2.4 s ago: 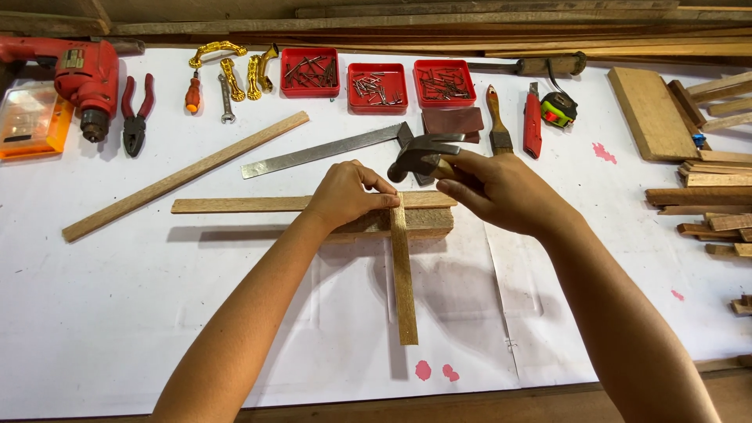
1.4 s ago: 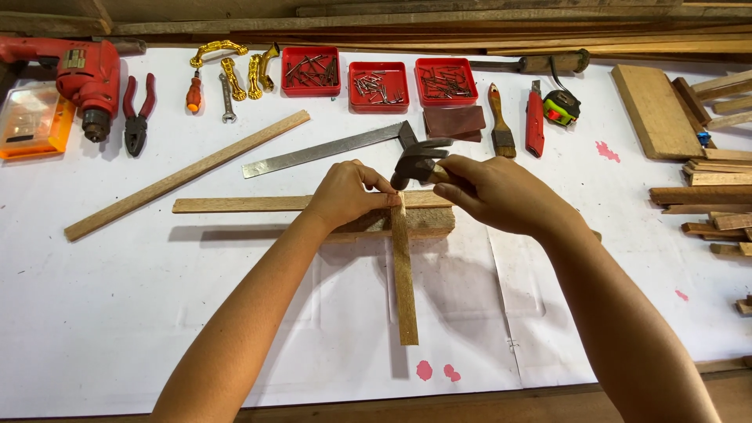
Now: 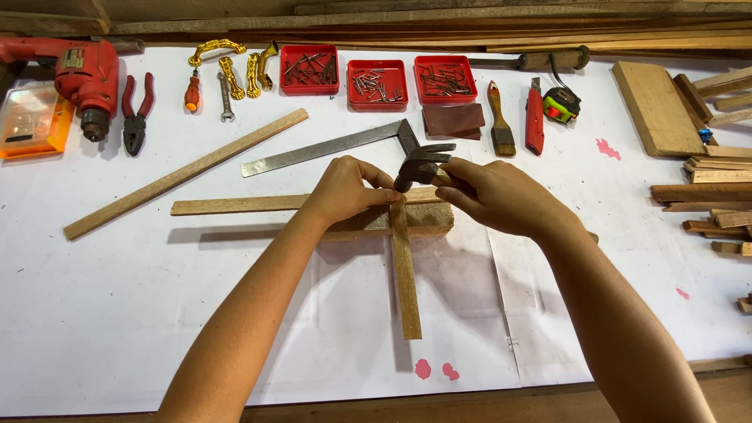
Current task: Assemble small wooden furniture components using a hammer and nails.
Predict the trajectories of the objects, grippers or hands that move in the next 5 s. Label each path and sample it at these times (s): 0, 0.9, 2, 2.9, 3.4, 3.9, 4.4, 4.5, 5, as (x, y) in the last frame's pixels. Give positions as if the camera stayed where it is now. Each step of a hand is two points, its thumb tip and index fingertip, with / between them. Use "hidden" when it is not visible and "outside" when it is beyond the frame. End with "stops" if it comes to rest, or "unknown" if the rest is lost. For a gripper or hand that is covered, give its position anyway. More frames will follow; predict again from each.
claw hammer with wooden handle: (441, 176) (440, 169) (438, 166) (443, 156) (435, 167) (433, 169) (438, 153) (439, 154) (435, 179)
short wooden strip: (404, 267) (409, 252) (406, 251) (407, 250) (408, 250) (410, 251) (409, 252) (409, 252) (413, 259)
left hand: (397, 198)/(392, 189) (397, 188)/(398, 177) (394, 185)/(394, 175) (395, 184)/(398, 174) (395, 185)/(394, 177) (395, 187)/(393, 178) (395, 187)/(397, 176) (396, 188)/(398, 177) (399, 192)/(397, 185)
right hand: (438, 194)/(446, 178) (438, 187)/(443, 170) (436, 182)/(443, 168) (440, 173)/(446, 155) (435, 183)/(452, 172) (432, 187)/(448, 176) (437, 171)/(443, 147) (438, 172)/(447, 154) (437, 196)/(446, 181)

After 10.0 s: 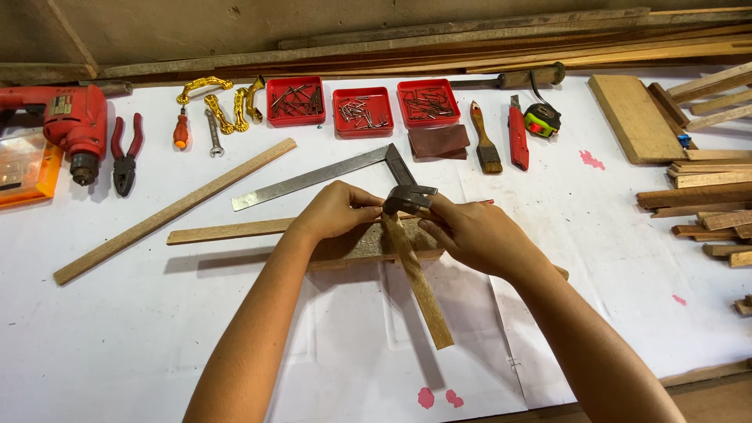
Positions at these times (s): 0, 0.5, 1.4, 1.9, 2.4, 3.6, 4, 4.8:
claw hammer with wooden handle: (423, 208) (421, 208) (424, 204) (422, 204) (421, 209) (420, 208) (423, 203) (444, 210)
left hand: (379, 213)/(384, 204) (378, 211)/(370, 207) (379, 212)/(377, 209) (378, 211)/(378, 207) (381, 212)/(381, 206) (382, 212)/(382, 206) (380, 213)/(381, 207) (421, 212)/(439, 189)
right hand: (423, 225)/(430, 210) (419, 225)/(434, 215) (421, 218)/(432, 208) (419, 220)/(438, 213) (419, 224)/(434, 215) (418, 226)/(434, 217) (420, 217)/(437, 212) (453, 224)/(465, 209)

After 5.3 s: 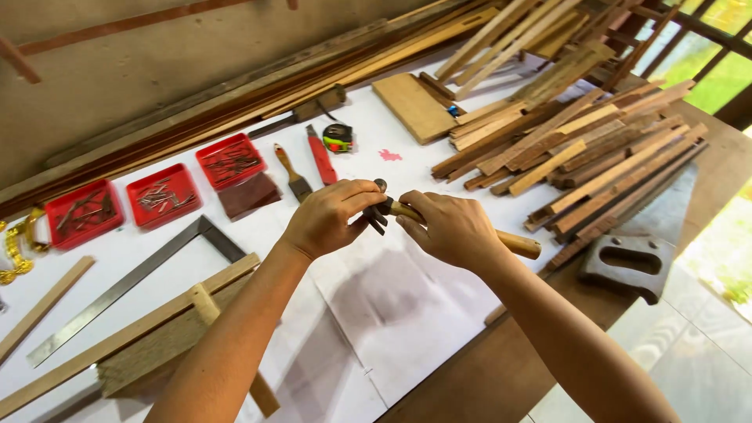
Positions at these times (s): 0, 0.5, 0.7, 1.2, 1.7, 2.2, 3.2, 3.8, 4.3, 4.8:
claw hammer with wooden handle: (399, 209) (448, 215) stops
long wooden strip: (129, 330) (129, 330) (129, 330) (129, 330) (129, 330) (129, 330) (155, 323) (154, 316) (162, 313) (153, 321)
short wooden strip: (234, 350) (234, 350) (234, 350) (234, 350) (234, 350) (234, 350) (258, 332) (258, 328) (279, 335) (289, 338)
thick wooden block: (170, 341) (170, 341) (170, 341) (170, 341) (170, 341) (170, 341) (170, 341) (170, 341) (204, 320) (209, 322)
left hand: (371, 216)/(382, 199) (434, 212)/(451, 200) (438, 214)/(452, 197) (447, 245)/(446, 201) (385, 221)/(382, 205) (225, 284)/(230, 274) (187, 298)/(180, 284) (187, 296)/(181, 282) (194, 331)/(186, 299) (200, 358)/(179, 316)
right hand: (399, 222)/(410, 209) (459, 214)/(467, 210) (460, 217)/(466, 210) (453, 213)/(458, 190) (388, 219)/(383, 187) (233, 295)/(217, 263) (192, 293)/(170, 285) (193, 289)/(169, 271) (226, 297)/(205, 282) (228, 306)/(204, 292)

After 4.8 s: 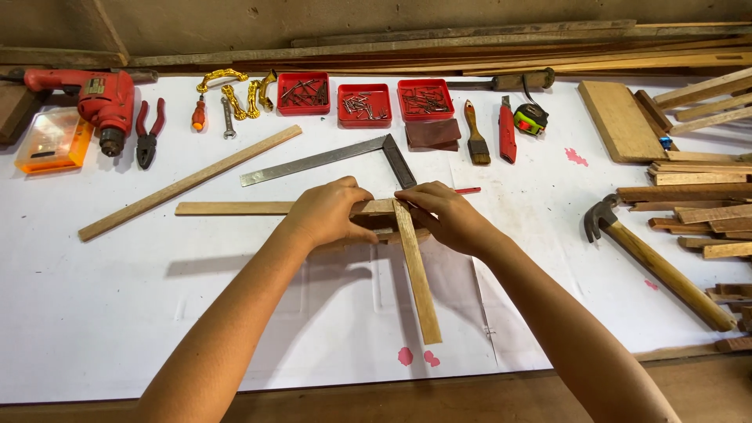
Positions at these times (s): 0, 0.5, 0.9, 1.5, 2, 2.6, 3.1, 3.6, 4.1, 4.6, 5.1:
long wooden strip: (305, 208) (295, 204) (290, 181) (296, 193) (350, 217) (352, 224) (363, 237) stops
short wooden strip: (417, 270) (404, 267) (395, 236) (418, 248) (453, 279) (450, 279) (465, 279) stops
thick wooden block: (374, 222) (366, 210) (359, 177) (345, 169) stops
metal try square: (331, 156) (331, 156) (331, 156) (331, 156) (331, 156) (331, 156) (331, 156) (334, 154) (324, 142) (323, 104) (324, 81)
left hand: (374, 243)/(367, 204) (357, 230)/(359, 191) (347, 195)/(347, 163) (373, 196)/(367, 173) (424, 225)/(421, 208) (426, 226)/(418, 208) (341, 134)/(339, 127) (331, 153)/(327, 140) (335, 148)/(331, 130) (336, 108)/(328, 88) (338, 89)/(327, 68)
right hand: (409, 213)/(397, 193) (398, 225)/(382, 190) (389, 189)/(371, 156) (398, 180)/(389, 162) (451, 221)/(445, 205) (449, 213)/(440, 198) (372, 139)/(365, 127) (349, 147)/(343, 140) (352, 142)/(343, 129) (350, 104)/(335, 83) (355, 86)/(336, 61)

